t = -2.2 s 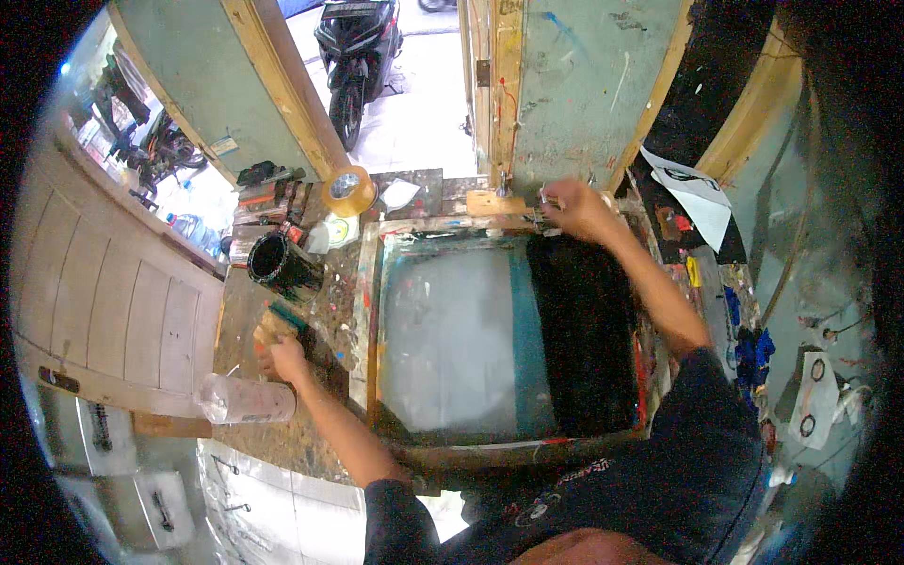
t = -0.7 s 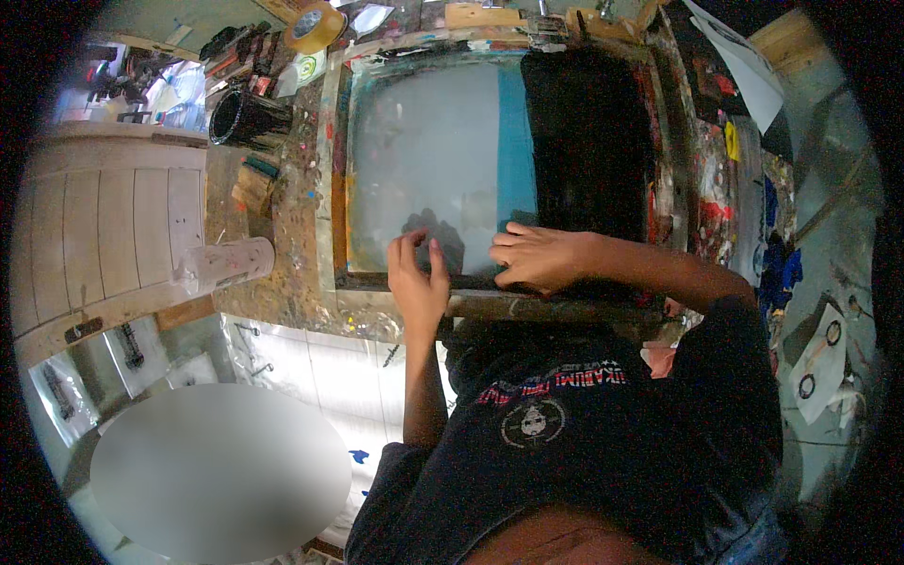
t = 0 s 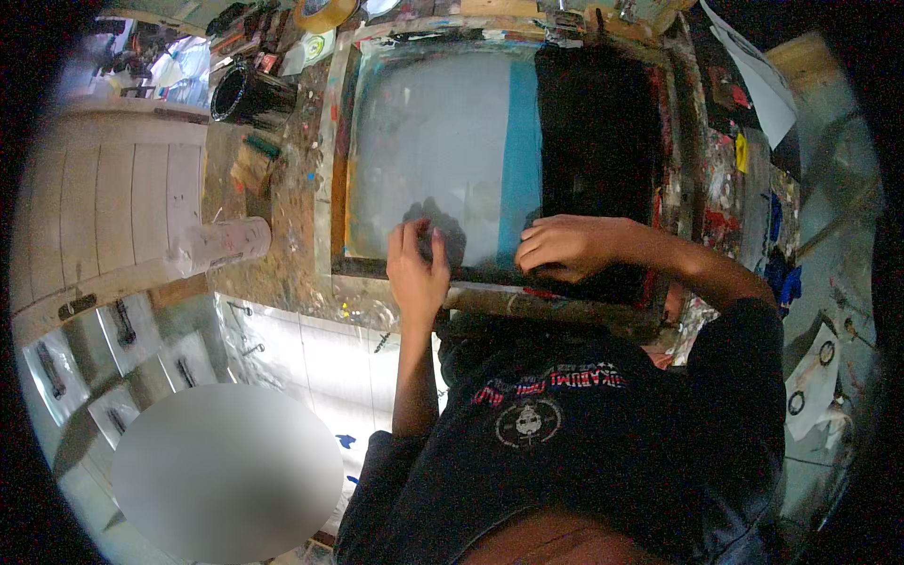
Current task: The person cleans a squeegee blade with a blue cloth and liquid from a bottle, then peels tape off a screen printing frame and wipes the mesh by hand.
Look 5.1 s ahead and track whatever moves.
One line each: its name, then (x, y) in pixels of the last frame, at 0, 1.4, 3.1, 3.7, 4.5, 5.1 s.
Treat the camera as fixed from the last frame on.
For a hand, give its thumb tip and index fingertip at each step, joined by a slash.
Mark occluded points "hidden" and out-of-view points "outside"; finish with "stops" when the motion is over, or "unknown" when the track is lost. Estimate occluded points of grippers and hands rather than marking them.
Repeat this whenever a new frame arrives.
narrow strip of black-inked tape: (565, 280) (554, 256) (601, 213) (690, 251) (436, 367) (322, 403)
left hand: (435, 231)/(427, 224) (468, 243)/(462, 226) (583, 246)/(583, 205) (544, 267)/(540, 246) (495, 283)/(492, 275) (477, 370)/(482, 370)
right hand: (547, 275)/(533, 271) (571, 256)/(569, 255) (636, 244)/(622, 236) (741, 239)/(731, 222) (674, 87)/(659, 62) (325, 374)/(327, 367)

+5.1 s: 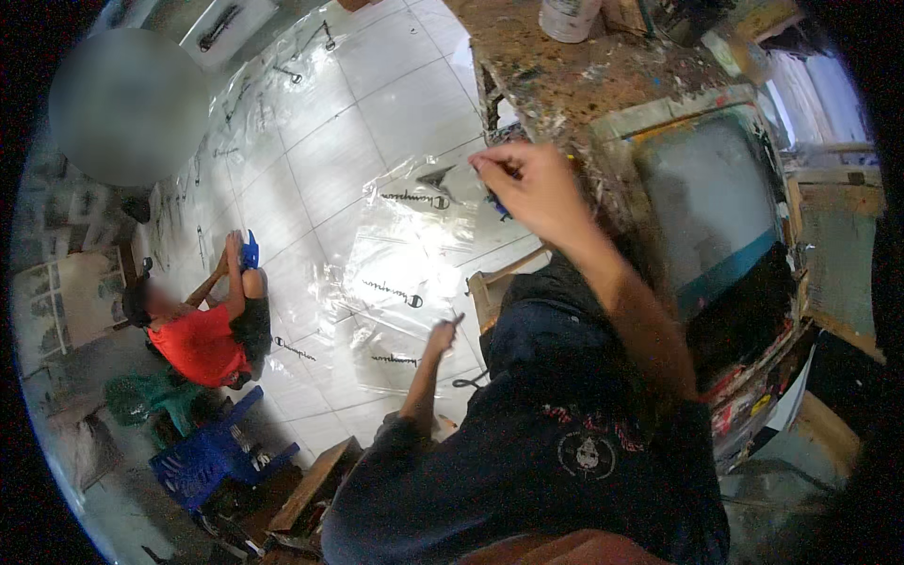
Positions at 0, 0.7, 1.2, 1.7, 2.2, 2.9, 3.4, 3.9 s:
left hand: (461, 311)/(454, 313) (493, 303)/(511, 308) (504, 310)/(511, 313) (473, 293)/(469, 299) (645, 244)/(642, 254) (747, 251)/(744, 254) (756, 241)/(765, 231) (760, 242)/(762, 242)
right hand: (491, 165)/(490, 162) (517, 192)/(534, 183) (494, 197)/(499, 193) (526, 209)/(534, 192) (769, 253)/(768, 228) (763, 241)/(766, 238) (766, 264)/(768, 258) (768, 262)/(771, 258)

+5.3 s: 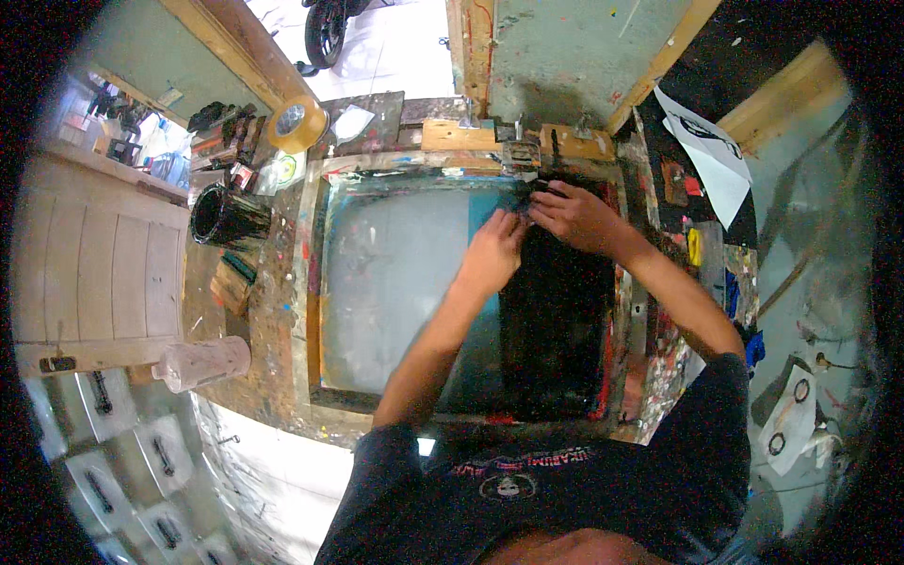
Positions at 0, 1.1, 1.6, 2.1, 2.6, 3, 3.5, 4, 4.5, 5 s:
wide strip of black-inked clear tape: (528, 212) (553, 275) (555, 306) (555, 319) (567, 329) (573, 322) (567, 330) (580, 323) (588, 346) (600, 360)
left hand: (515, 246)/(525, 224) (515, 302)/(518, 275) (511, 324)/(521, 308) (476, 337)/(475, 321) (477, 359)/(485, 345) (496, 354)/(495, 348) (473, 366)/(476, 354) (485, 377)/(488, 369) (493, 369)/(504, 347) (503, 408)/(521, 389)
right hand: (551, 224)/(535, 211) (600, 298)/(592, 277) (606, 351)/(599, 326) (621, 363)/(613, 344) (655, 355)/(646, 335) (654, 326)/(653, 313) (649, 332)/(646, 316) (660, 322)/(656, 310) (667, 375)/(665, 358) (678, 363)/(677, 348)

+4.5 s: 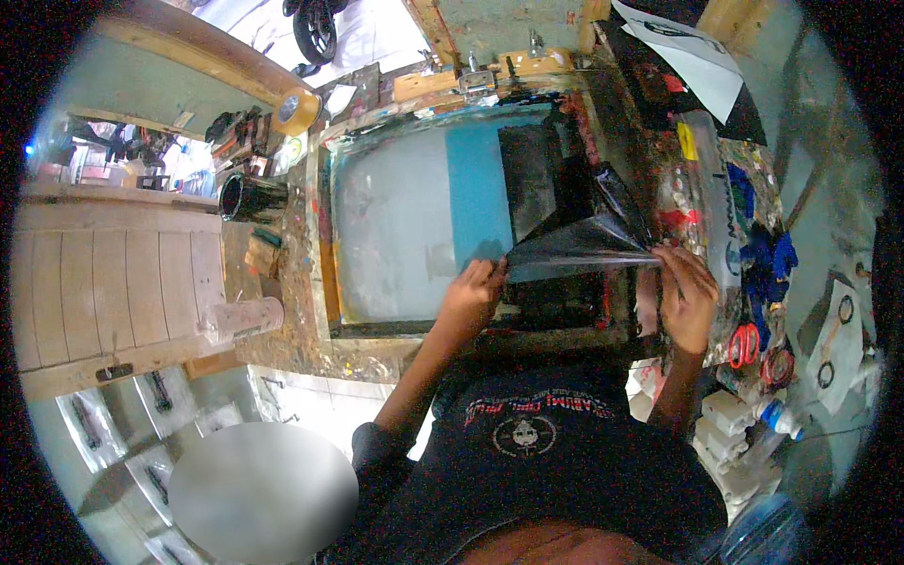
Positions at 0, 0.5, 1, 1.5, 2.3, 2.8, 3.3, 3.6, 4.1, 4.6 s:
wide strip of black-inked clear tape: (579, 247) (594, 261) (588, 243) (536, 218) (506, 237) (476, 272) (434, 309) (422, 320) (357, 307) (380, 279)
left hand: (496, 287)/(503, 263) (509, 326)/(525, 304) (562, 308)/(572, 301) (535, 237)/(545, 246) (507, 253)/(506, 260) (465, 296)/(465, 294) (419, 339)/(423, 330) (402, 352)/(401, 348) (332, 338)/(332, 341) (351, 304)/(352, 303)
right hand: (669, 268)/(661, 248) (677, 253)/(671, 234) (661, 255)/(658, 235) (571, 268)/(569, 247) (606, 161)/(599, 151) (587, 161)/(580, 155) (585, 214)/(583, 193) (580, 228)/(587, 211) (579, 232)/(590, 211) (596, 214)/(593, 212)

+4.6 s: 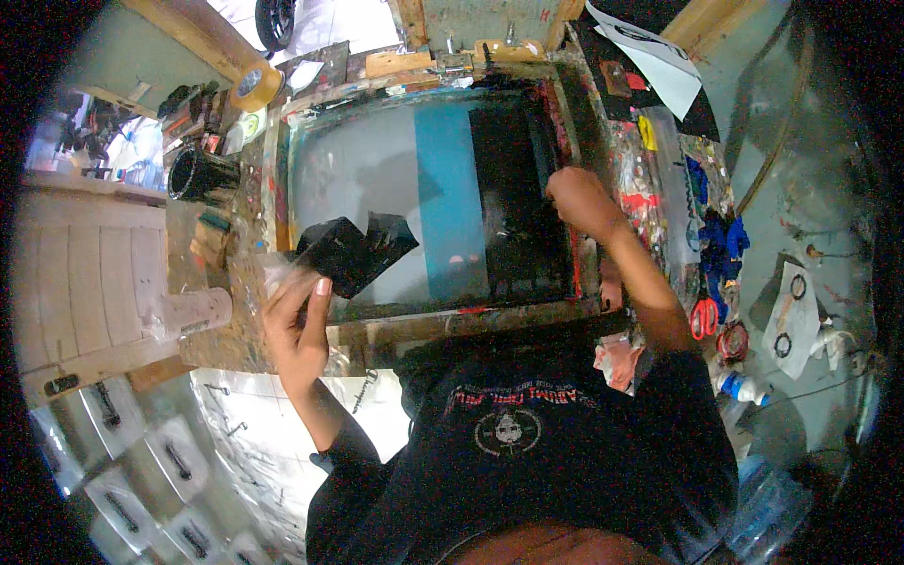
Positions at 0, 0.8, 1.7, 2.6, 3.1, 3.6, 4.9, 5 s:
wide strip of black-inked clear tape: (353, 253) (415, 213) (272, 380) (347, 341) hidden hidden hidden hidden
strip of ink-stained clear tape: (545, 148) (545, 148) (545, 148) (545, 148) (545, 148) (545, 148) (541, 124) (541, 124)
left hand: (321, 282)/(321, 282) (401, 233)/(400, 227) (304, 404)/(308, 391) (341, 344)/(340, 342) (348, 353)/(338, 350) (337, 393)/(350, 397) (330, 378)/(338, 379) (330, 377)/(338, 376)
right hand: (560, 196)/(557, 194) (610, 303)/(612, 293) (318, 406)/(310, 401) (461, 307)/(446, 291) (568, 130)/(570, 118) (558, 100)/(549, 91) (554, 131)/(545, 123) (555, 132)/(545, 122)

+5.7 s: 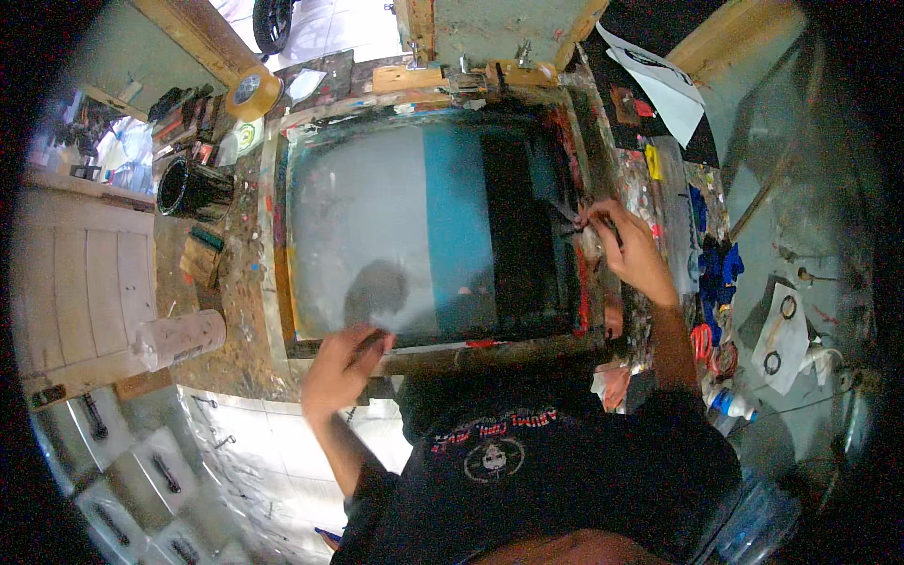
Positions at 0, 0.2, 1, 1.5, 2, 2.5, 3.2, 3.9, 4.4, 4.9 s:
strip of ink-stained clear tape: (568, 220) (576, 250) (593, 313) (655, 314) hidden hidden hidden hidden hidden hidden
small scrap of black-inked tape: hidden hidden hidden (572, 311) (572, 311) (566, 291) (580, 307) (607, 344) (354, 464) (327, 447)
left hand: (380, 346)/(383, 334) (511, 257)/(510, 246) (544, 266)/(547, 264) (561, 279)/(556, 274) (522, 283)/(528, 279) (536, 270)/(541, 263) (537, 272)/(548, 260) (561, 302)/(567, 293) (323, 411)/(318, 405) (338, 439)/(336, 440)
right hand: (599, 225)/(593, 206) (614, 264)/(608, 249) (642, 345)/(638, 331) (685, 311)/(686, 292) (573, 279)/(568, 271) (581, 292)/(573, 278) (598, 314)/(593, 306) (636, 329)/(631, 320) (468, 391)/(452, 391) (420, 370)/(402, 362)

